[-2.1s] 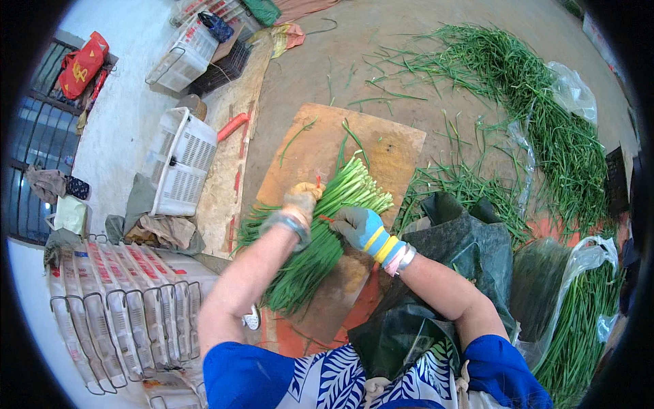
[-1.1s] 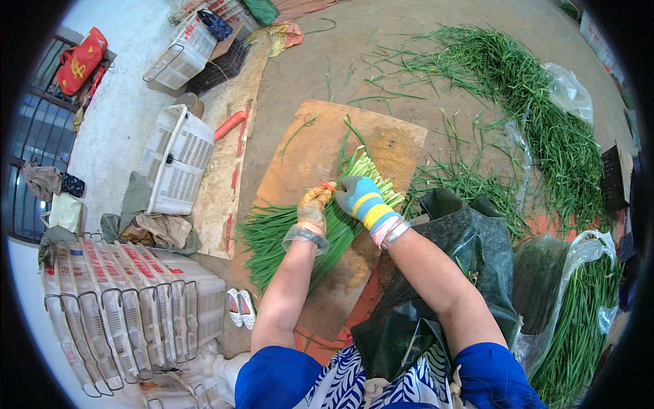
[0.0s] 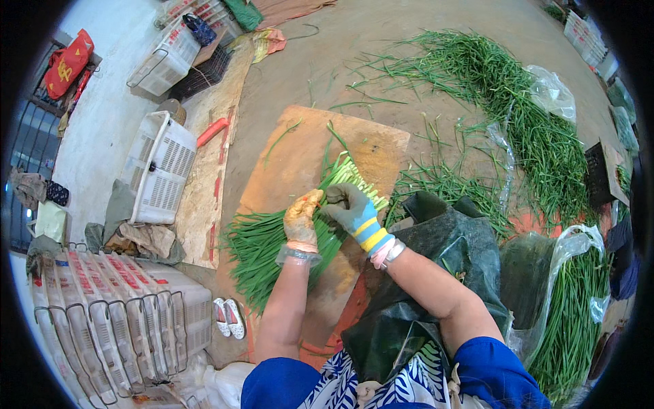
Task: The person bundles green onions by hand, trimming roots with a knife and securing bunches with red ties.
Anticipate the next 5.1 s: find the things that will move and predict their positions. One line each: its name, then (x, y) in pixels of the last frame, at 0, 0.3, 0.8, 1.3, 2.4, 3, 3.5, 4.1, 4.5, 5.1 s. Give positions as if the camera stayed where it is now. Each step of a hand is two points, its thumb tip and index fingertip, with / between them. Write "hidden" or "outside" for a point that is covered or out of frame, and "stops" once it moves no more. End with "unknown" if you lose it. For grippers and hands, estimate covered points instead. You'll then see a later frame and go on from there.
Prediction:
tied bundle of green onions: (301, 225) (303, 225) (309, 221) (303, 220) (212, 196) (290, 183) (271, 181) (289, 159) (364, 183) (362, 194)
red plastic tie: (321, 204) (323, 205) (327, 206) hidden hidden hidden (340, 224) (339, 236) (319, 233) (293, 229)
left hand: (315, 198)/(319, 193) (324, 215)/(327, 211) (340, 229)/(309, 196) (333, 227)/(303, 189) (326, 215)/(325, 189) (478, 267)/(475, 235) (480, 277)/(481, 241) (478, 287)/(484, 247) (347, 250)/(353, 205) (240, 233)/(230, 215)
right hand: (323, 211)/(328, 193) (323, 223)/(326, 187) (333, 199)/(331, 198) (340, 263)/(335, 255) (297, 242)/(287, 185) (338, 258)/(308, 198) (338, 250)/(319, 189) (339, 246)/(323, 206) (340, 269)/(336, 244) (316, 223)/(316, 212)

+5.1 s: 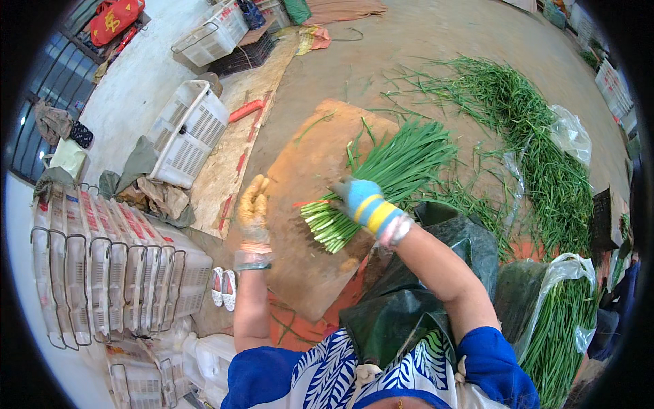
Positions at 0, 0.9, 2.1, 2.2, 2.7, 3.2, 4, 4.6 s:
tied bundle of green onions: (378, 184) (378, 181) (375, 181) (361, 165) (281, 150) (296, 149) (254, 166) (338, 148)
red plastic tie: (312, 203) (322, 219) (352, 209) (346, 202) (352, 184) (352, 188) (327, 190) (367, 172)
left hand: (263, 197)/(257, 179) (341, 201)/(332, 183) (371, 197)/(363, 170) (356, 181)/(358, 167) (327, 183)/(319, 166) (328, 173)/(324, 162) (303, 195)/(290, 182) (352, 139)/(386, 131)
right hand: (334, 201)/(335, 192) (336, 223)/(339, 222) (391, 259)/(383, 239) (401, 253)/(394, 233) (385, 207)/(392, 186) (383, 219)/(371, 201) (400, 246)/(392, 228) (477, 259)/(478, 259)

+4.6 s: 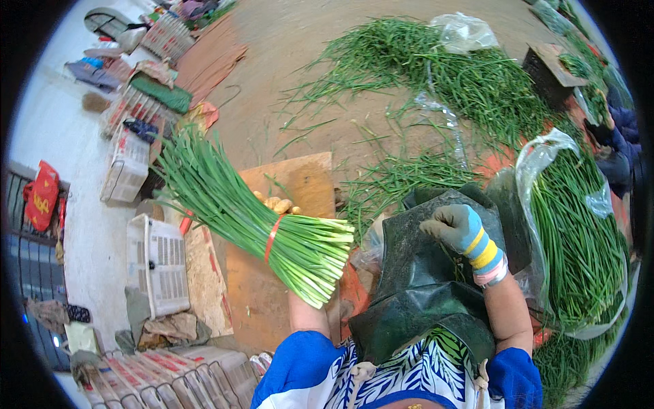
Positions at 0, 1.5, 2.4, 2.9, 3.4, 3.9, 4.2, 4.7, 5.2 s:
tied bundle of green onions: (250, 223) (523, 395) (503, 402) (503, 402) (503, 402) hidden hidden hidden hidden
red plastic tie: (272, 237) outside hidden hidden hidden hidden hidden hidden hidden
red plastic tie: hidden hidden hidden hidden (500, 326) (538, 268) (449, 246) (321, 253) (306, 262)
left hand: (245, 219)/(262, 195) (612, 260)/(597, 237) (524, 254)/(530, 235) (517, 260)/(512, 227) (533, 279)/(527, 243) (554, 305)/(558, 294) (467, 225)/(479, 215) (266, 237)/(274, 225) (259, 274)/(229, 277)
right hand: (429, 232)/(432, 229) outside (502, 334)/(496, 334) (475, 303)/(485, 300) (505, 348)/(510, 342) (511, 337)/(514, 320) (468, 304)/(460, 289) (458, 203)/(456, 177) (476, 189)/(478, 171)

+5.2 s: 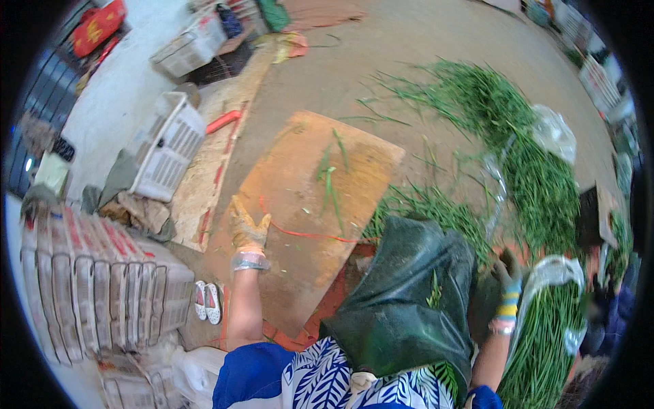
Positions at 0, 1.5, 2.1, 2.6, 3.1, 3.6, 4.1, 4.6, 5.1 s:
loose bunch of green onions: hidden (522, 328) (526, 323) (537, 329) (557, 350) hidden (566, 352) (535, 363) (558, 352)
large clear plastic bag of green onions: (540, 337) (534, 355) (542, 355) (548, 376) stops
left hand: (270, 214)/(240, 199) (521, 291)/(507, 294) (521, 286)/(511, 294) (549, 316)/(563, 282) (547, 369)/(578, 326) unknown
right hand: (496, 261)/(505, 249) (500, 334)/(532, 324) (515, 332)/(539, 323) (518, 346)/(543, 338) (568, 348)/(597, 340) unknown

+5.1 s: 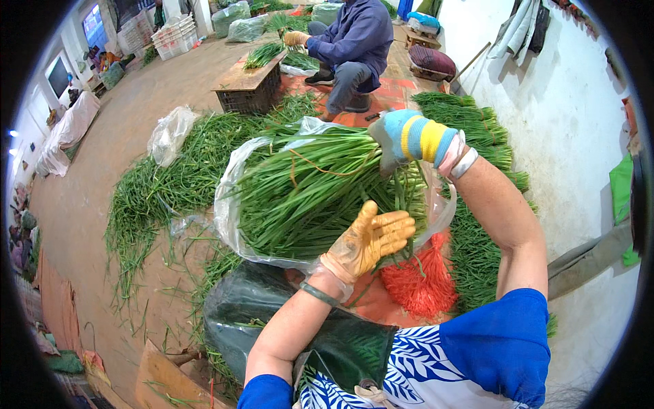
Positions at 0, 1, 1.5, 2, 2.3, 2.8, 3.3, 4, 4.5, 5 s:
loose bunch of green onions: (312, 184) (303, 220) (307, 225) (310, 229) (282, 245) (267, 215) (234, 250) (99, 346) (122, 391) (114, 390)
left hand: (371, 203)/(404, 216) (334, 235)/(346, 227) (327, 258)/(352, 246) (323, 265)/(338, 259) (275, 294)/(313, 277) (298, 298)/(307, 279) (276, 330)/(279, 304) (154, 393)/(121, 365) (139, 399)/(134, 385) (109, 379)/(101, 377)
right hand: (390, 176)/(387, 154) (346, 214)/(356, 183) (351, 272)/(347, 250) (349, 212)/(348, 180) (345, 196)/(345, 171) (318, 263)/(290, 248) (262, 227)/(238, 238) (116, 363)/(102, 347) (141, 400)/(113, 379) (153, 400)/(123, 380)

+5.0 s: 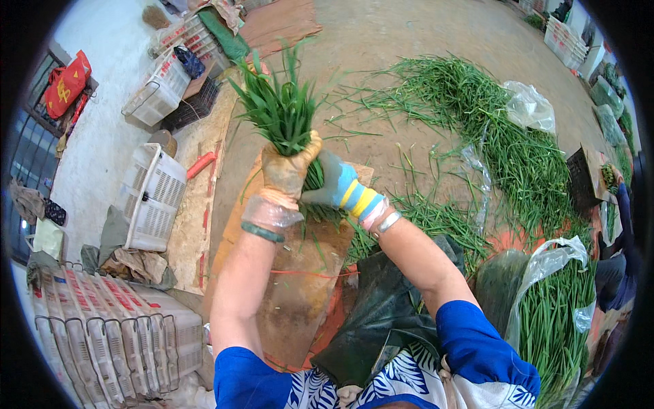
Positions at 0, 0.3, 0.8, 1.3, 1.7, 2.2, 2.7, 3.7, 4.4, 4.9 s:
loose bunch of green onions: (294, 143) (284, 140) (350, 98) (378, 107) (359, 236) (356, 232) (365, 236) (366, 242) (370, 254) (390, 250)
left hand: (319, 140)/(307, 120) (259, 87)/(256, 76) (282, 17)/(278, 14) (258, 29)/(270, 27) (274, 245)/(286, 236) (280, 249)/(289, 241) (295, 253)/(307, 244) (290, 242)/(301, 237) (287, 243)/(293, 235) (305, 206)/(311, 189)
right hand: (308, 202)/(312, 150) (351, 211)/(356, 185) (381, 209)/(399, 180) (459, 208)/(463, 175) (455, 254)/(451, 250) (424, 271)/(433, 254) (460, 269)/(450, 259) (483, 246)/(481, 246) (422, 265)/(417, 252) (443, 281)/(442, 264)

